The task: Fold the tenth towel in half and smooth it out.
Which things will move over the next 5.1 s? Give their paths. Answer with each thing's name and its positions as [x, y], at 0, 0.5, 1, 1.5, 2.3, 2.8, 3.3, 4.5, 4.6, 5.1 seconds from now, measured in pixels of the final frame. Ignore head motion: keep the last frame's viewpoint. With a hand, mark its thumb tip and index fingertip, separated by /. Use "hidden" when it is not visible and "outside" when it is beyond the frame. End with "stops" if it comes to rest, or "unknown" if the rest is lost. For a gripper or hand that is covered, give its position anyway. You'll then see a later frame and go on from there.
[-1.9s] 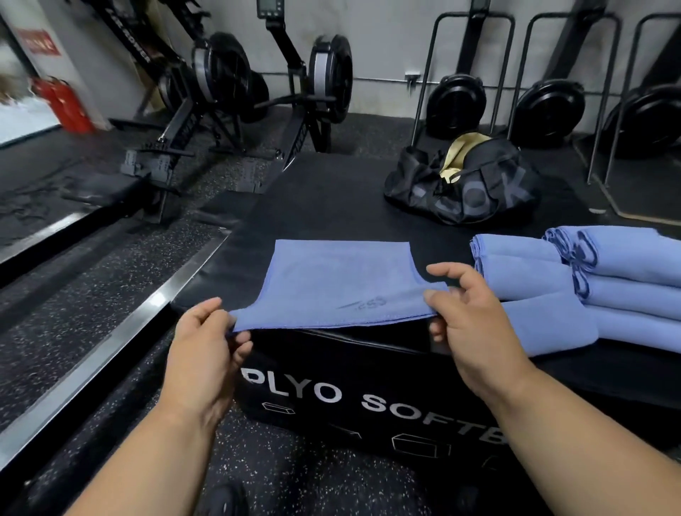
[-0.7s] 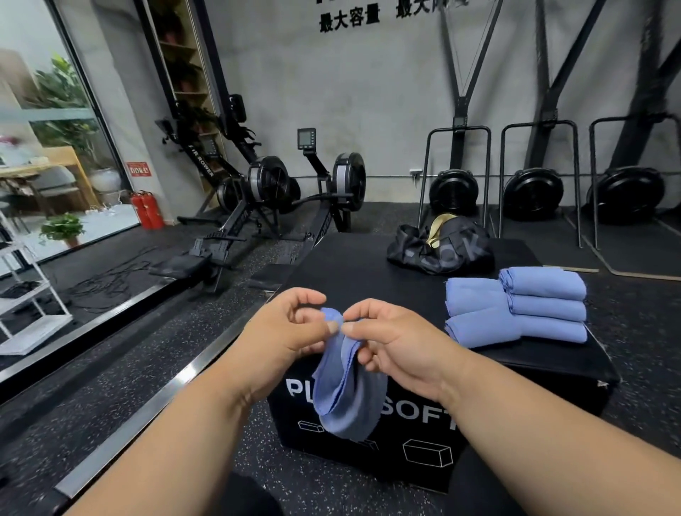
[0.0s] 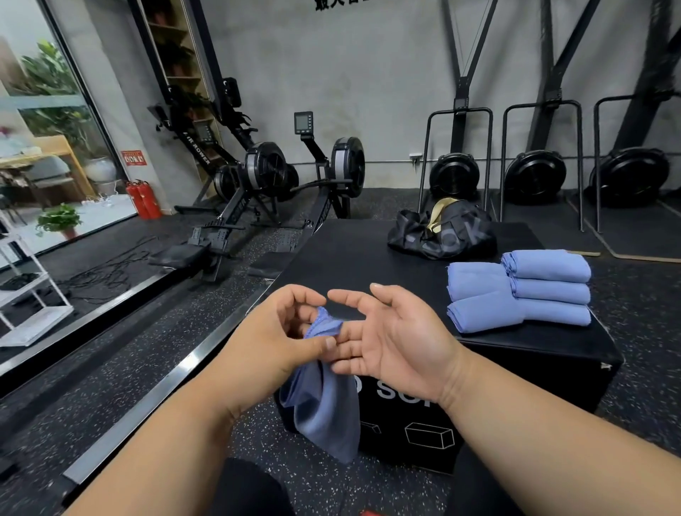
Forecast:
blue microfiber towel: [325, 394] [302, 361] [275, 347] [266, 372] [308, 341] [352, 310] [350, 297] [348, 305] [348, 304] [343, 280]
left hand: [335, 344]/[325, 304] [265, 274]/[256, 254] [227, 247]/[250, 225] [246, 252]/[266, 232] [236, 251]/[239, 238] [266, 277]/[268, 272] [292, 289]/[294, 287] [295, 299]/[299, 294] [295, 299]/[299, 297] [293, 278]/[296, 286]
right hand: [363, 290]/[323, 301] [360, 370]/[351, 350] [331, 376]/[321, 350] [299, 415]/[293, 398] [383, 377]/[388, 365] [419, 299]/[423, 292] [391, 271]/[388, 261] [388, 283]/[391, 283] [389, 281]/[391, 282] [405, 251]/[407, 255]

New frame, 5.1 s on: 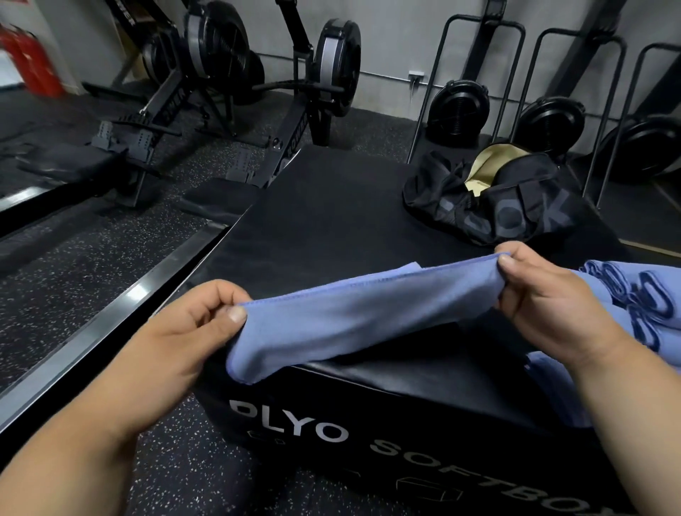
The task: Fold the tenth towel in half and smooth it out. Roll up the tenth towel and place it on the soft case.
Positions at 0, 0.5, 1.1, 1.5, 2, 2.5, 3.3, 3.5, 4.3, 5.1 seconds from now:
blue microfiber towel: [364, 312] [382, 258] [359, 406] [345, 368] [375, 126] [379, 294] [366, 290] [366, 291] [366, 299] [358, 288]
left hand: [245, 308]/[252, 317] [222, 169]/[235, 160] [227, 359]/[233, 346] [219, 311]/[224, 297] outside [255, 324]/[261, 315] [290, 247]/[288, 244] [289, 249]/[286, 244] [293, 335]/[282, 348] [313, 350]/[309, 306]
right hand: [497, 258]/[498, 266] [539, 227]/[541, 235] [474, 336]/[479, 348] [443, 291]/[441, 303] [554, 9]/[544, 17] [496, 307]/[506, 312] [452, 262]/[455, 269] [452, 262]/[455, 266] [445, 258]/[447, 254] [356, 334]/[356, 297]

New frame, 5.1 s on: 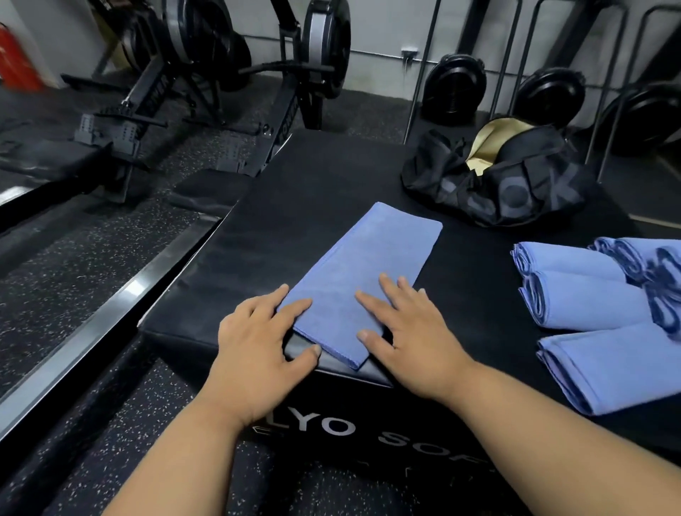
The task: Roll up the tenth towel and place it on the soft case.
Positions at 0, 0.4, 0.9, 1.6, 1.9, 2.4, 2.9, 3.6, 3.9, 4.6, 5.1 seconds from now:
blue microfiber towel: [360, 279] [359, 284] [350, 289] [369, 307] [373, 309] [377, 311] [377, 308] [374, 307] [376, 307] [370, 307] [369, 323]
left hand: [315, 347]/[309, 300] [307, 354]/[303, 307] [292, 363]/[298, 334] [318, 352]/[320, 350] [328, 324]/[329, 327] [336, 331]/[319, 344] [338, 312]/[327, 322] [330, 318]/[317, 304] [343, 332]/[346, 314] [335, 361]/[346, 347] [332, 316]/[328, 305]
right hand: [360, 328]/[358, 289] [350, 383]/[349, 331] [367, 353]/[370, 349] [412, 338]/[413, 351] [413, 338]/[416, 349] [412, 351]/[416, 357] [414, 330]/[417, 341] [408, 326]/[416, 335] [416, 325]/[423, 312] [404, 370]/[397, 345] [413, 319]/[414, 313]

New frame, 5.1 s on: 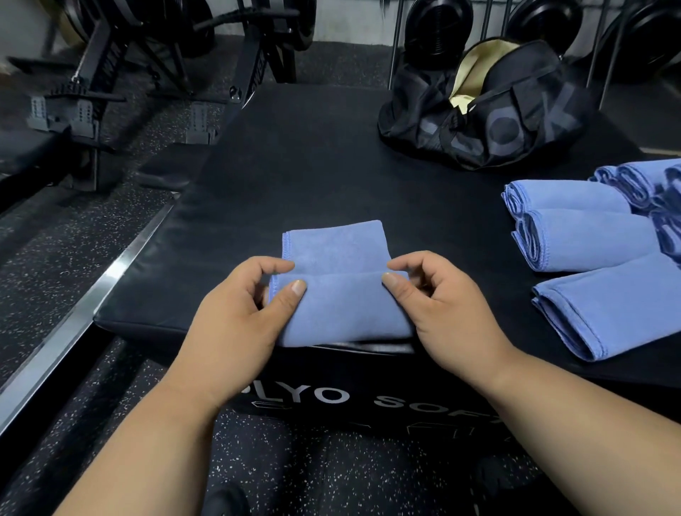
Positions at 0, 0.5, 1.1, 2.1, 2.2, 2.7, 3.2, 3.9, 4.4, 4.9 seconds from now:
blue microfiber towel: [339, 287] [340, 287] [331, 287] [334, 304] [333, 303] [333, 304] [395, 324] [558, 256] [611, 179] [597, 195]
left hand: [297, 284]/[292, 271] [303, 306]/[310, 308] [303, 354]/[306, 301] [286, 287]/[288, 275] [286, 285]/[288, 292] [291, 287]/[280, 306] [343, 314]/[329, 296] [494, 217]/[510, 224] [552, 157]/[556, 161] [546, 182]/[551, 187]
right hand: [389, 277]/[390, 271] [381, 287]/[388, 270] [368, 324]/[362, 293] [372, 276]/[375, 261] [370, 269]/[374, 255] [364, 272]/[379, 280] [421, 286]/[440, 273] [625, 268]/[623, 241] [584, 291]/[595, 250] [609, 280]/[618, 240]

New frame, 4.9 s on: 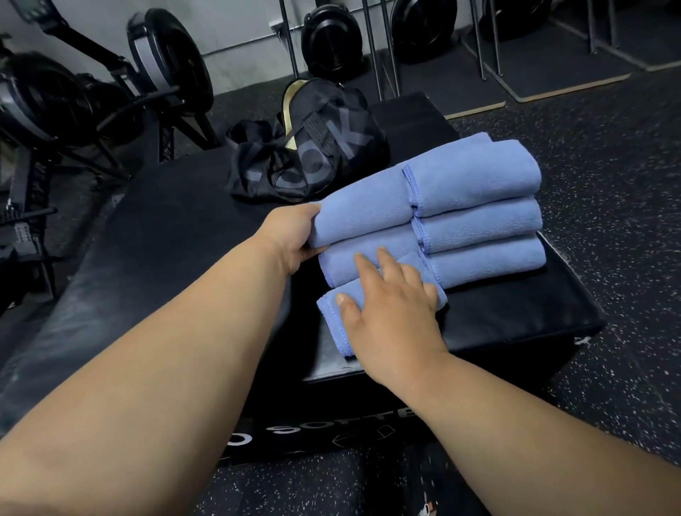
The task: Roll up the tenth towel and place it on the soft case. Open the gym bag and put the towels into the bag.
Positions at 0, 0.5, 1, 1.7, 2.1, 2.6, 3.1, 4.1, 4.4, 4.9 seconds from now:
black gym bag with yellow lining: [308, 146] [308, 146] [309, 145] [219, 219] [176, 305] [182, 292] [176, 319] [184, 317] stops
left hand: [322, 207]/[330, 209] [298, 204]/[304, 209] [283, 222]/[286, 202] [216, 324]/[211, 312] [246, 471]/[254, 394] [128, 385]/[124, 346] [164, 430]/[164, 394] [147, 377]/[125, 383] [141, 376]/[124, 381] [131, 377]/[117, 393]
right hand: [342, 290]/[360, 249] [350, 274]/[357, 240] [342, 269]/[347, 240] [306, 287]/[313, 254] [249, 322]/[256, 284] [191, 336]/[201, 296] [174, 331]/[205, 301] [121, 396]/[147, 388] [117, 395]/[150, 387] [125, 395]/[152, 388]

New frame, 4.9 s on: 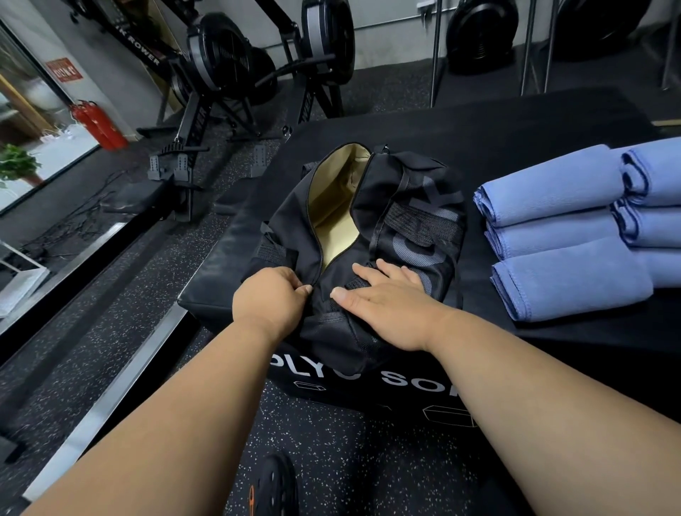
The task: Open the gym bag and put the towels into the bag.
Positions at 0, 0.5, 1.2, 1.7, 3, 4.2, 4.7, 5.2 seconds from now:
rolled blue towel: [572, 279] [572, 279] [572, 279] [572, 279] [459, 279] [324, 202] [310, 198] [326, 196]
left hand: [308, 283]/[297, 292] [260, 251]/[255, 256] [285, 243]/[268, 230] [485, 264]/[466, 271] [433, 265]/[418, 246] [259, 233]/[270, 199] [265, 242]/[275, 206] [312, 231]/[318, 199]
right hand: [337, 287]/[330, 296] [342, 285]/[331, 294] [381, 265]/[352, 261] [618, 196]/[541, 223] [465, 271]/[442, 242] [334, 220]/[341, 195] [317, 222]/[318, 207] [404, 209]/[379, 205]

